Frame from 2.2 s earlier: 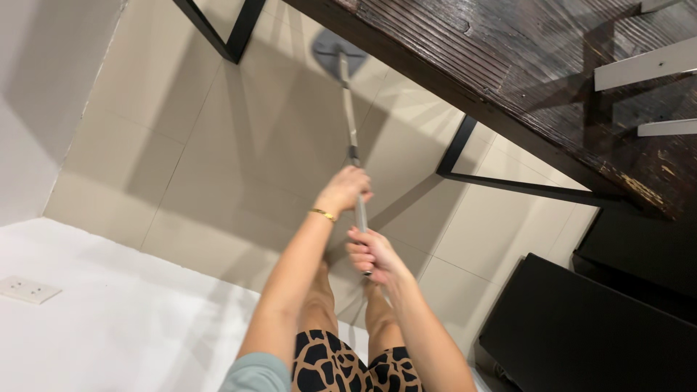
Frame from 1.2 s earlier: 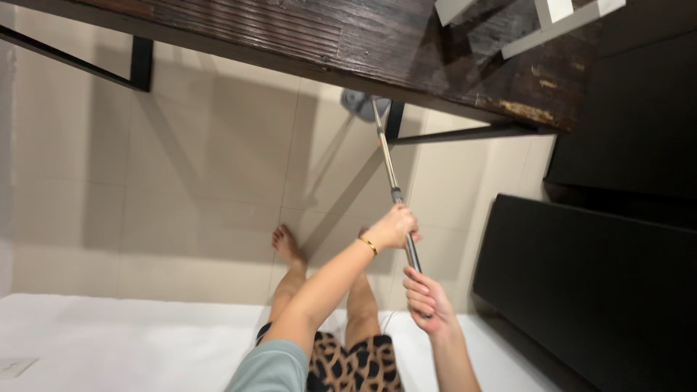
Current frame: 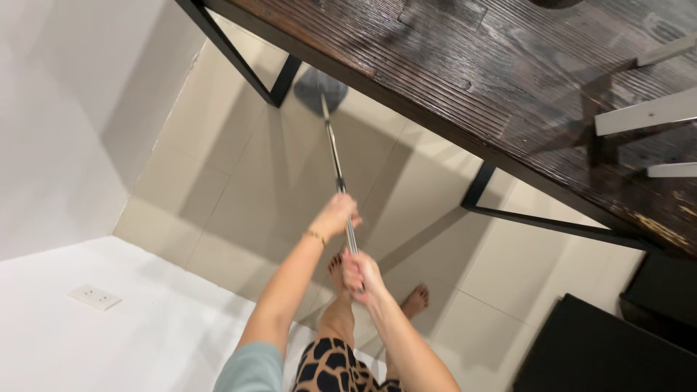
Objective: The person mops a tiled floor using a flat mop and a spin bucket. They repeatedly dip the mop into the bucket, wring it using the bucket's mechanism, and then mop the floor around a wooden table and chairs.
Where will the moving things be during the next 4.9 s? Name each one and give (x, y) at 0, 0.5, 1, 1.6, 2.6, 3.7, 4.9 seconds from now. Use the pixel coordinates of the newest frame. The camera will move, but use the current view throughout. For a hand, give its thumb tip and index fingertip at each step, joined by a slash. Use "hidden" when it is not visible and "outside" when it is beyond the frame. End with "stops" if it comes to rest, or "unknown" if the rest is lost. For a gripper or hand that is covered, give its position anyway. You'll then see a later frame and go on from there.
flat mop with gray head and metal handle: (321, 93) (312, 112) (385, 182) (366, 169) (476, 286) outside outside
left hand: (357, 222)/(352, 220) (348, 237)/(340, 240) (454, 301)/(447, 299) (449, 290)/(443, 284) (578, 384)/(548, 374) outside outside
right hand: (347, 255)/(350, 255) (337, 281)/(340, 275) (478, 346)/(476, 343) (473, 338)/(462, 321) outside outside outside

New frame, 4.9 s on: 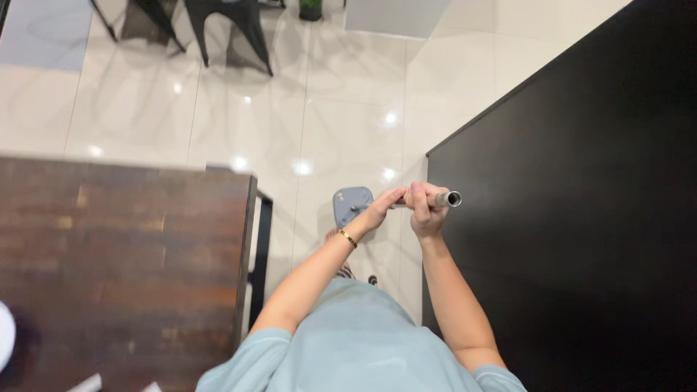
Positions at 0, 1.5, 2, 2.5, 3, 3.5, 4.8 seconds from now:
flat mop with gray head and metal handle: (354, 208) outside outside outside outside outside outside
left hand: (399, 192)/(416, 199) outside outside outside outside outside outside
right hand: (417, 184)/(419, 209) outside outside outside outside outside outside

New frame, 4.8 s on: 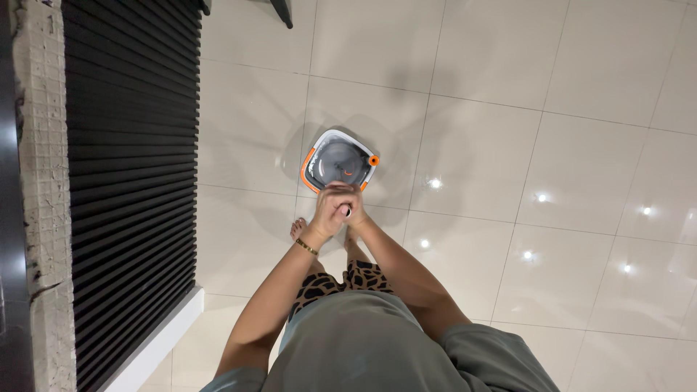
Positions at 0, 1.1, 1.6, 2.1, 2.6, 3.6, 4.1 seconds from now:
flat mop with gray head and metal handle: (341, 164) (327, 164) (322, 165) (317, 171) (322, 164) (283, 227) outside
left hand: (348, 207)/(348, 208) (341, 215)/(360, 205) (335, 202)/(356, 186) (346, 217)/(353, 199) (344, 203)/(345, 184) (300, 269)/(301, 256) outside
right hand: (332, 202)/(335, 195) (348, 200)/(351, 204) (332, 195)/(335, 185) (325, 212)/(341, 217) (329, 199)/(339, 205) (232, 342)/(259, 336) outside

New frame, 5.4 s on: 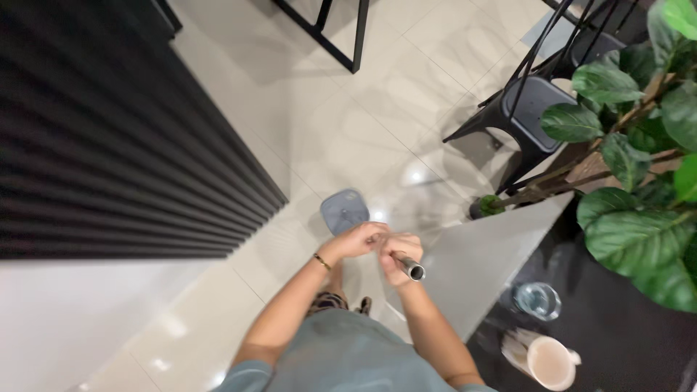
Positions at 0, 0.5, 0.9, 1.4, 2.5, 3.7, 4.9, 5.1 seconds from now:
flat mop with gray head and metal handle: (345, 212) (384, 84) (415, 23) outside outside outside outside outside
left hand: (378, 244)/(386, 239) (411, 145)/(418, 142) (434, 89)/(434, 81) (431, 58)/(432, 61) (433, 30)/(436, 22) (462, 14)/(465, 11) (470, 39)/(470, 41) (474, 22)/(477, 23)
right hand: (386, 256)/(388, 259) (450, 120)/(441, 121) (461, 65)/(457, 63) (442, 53)/(437, 55) (443, 39)/(438, 44) (469, 6)/(466, 13) (475, 32)/(472, 33) (479, 21)/(476, 21)

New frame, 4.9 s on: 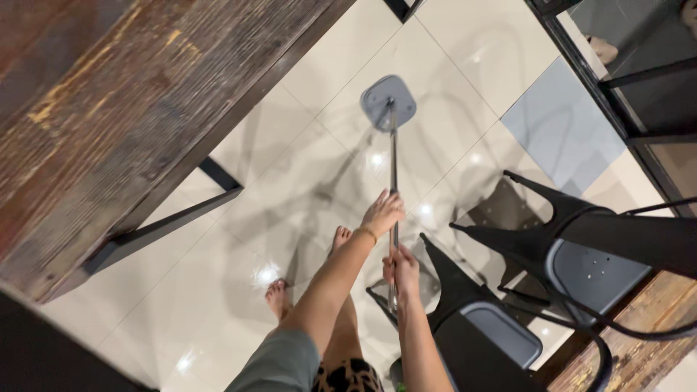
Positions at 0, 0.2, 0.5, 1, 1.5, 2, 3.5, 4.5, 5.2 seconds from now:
flat mop with gray head and metal handle: (389, 103) (412, 70) (415, 83) (411, 197) (487, 137) (397, 211) (256, 293) outside outside
left hand: (397, 219)/(397, 219) (409, 175)/(414, 173) (409, 200)/(413, 199) (383, 326)/(392, 324) (388, 255)/(417, 244) (378, 333)/(391, 334) outside outside outside
right hand: (395, 250)/(391, 247) (410, 202)/(407, 201) (410, 215)/(409, 220) (386, 351)/(384, 343) (434, 230)/(432, 229) (378, 387)/(380, 379) outside outside outside

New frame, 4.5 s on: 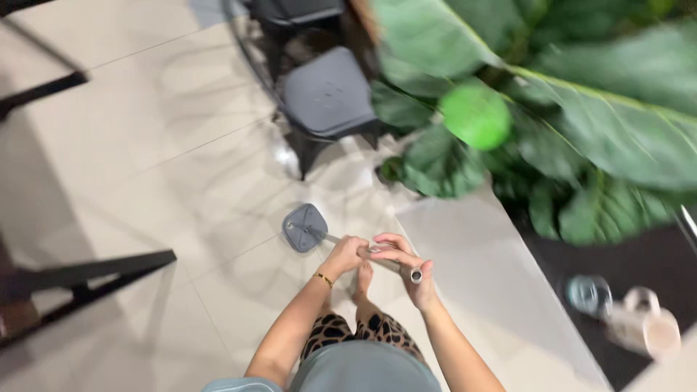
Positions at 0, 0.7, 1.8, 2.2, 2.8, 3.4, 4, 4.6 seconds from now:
flat mop with gray head and metal handle: (305, 228) (495, 353) outside outside outside outside outside outside
left hand: (367, 258)/(364, 256) (498, 388)/(502, 382) outside outside outside outside outside outside
right hand: (430, 272)/(381, 258) outside outside outside outside outside outside outside

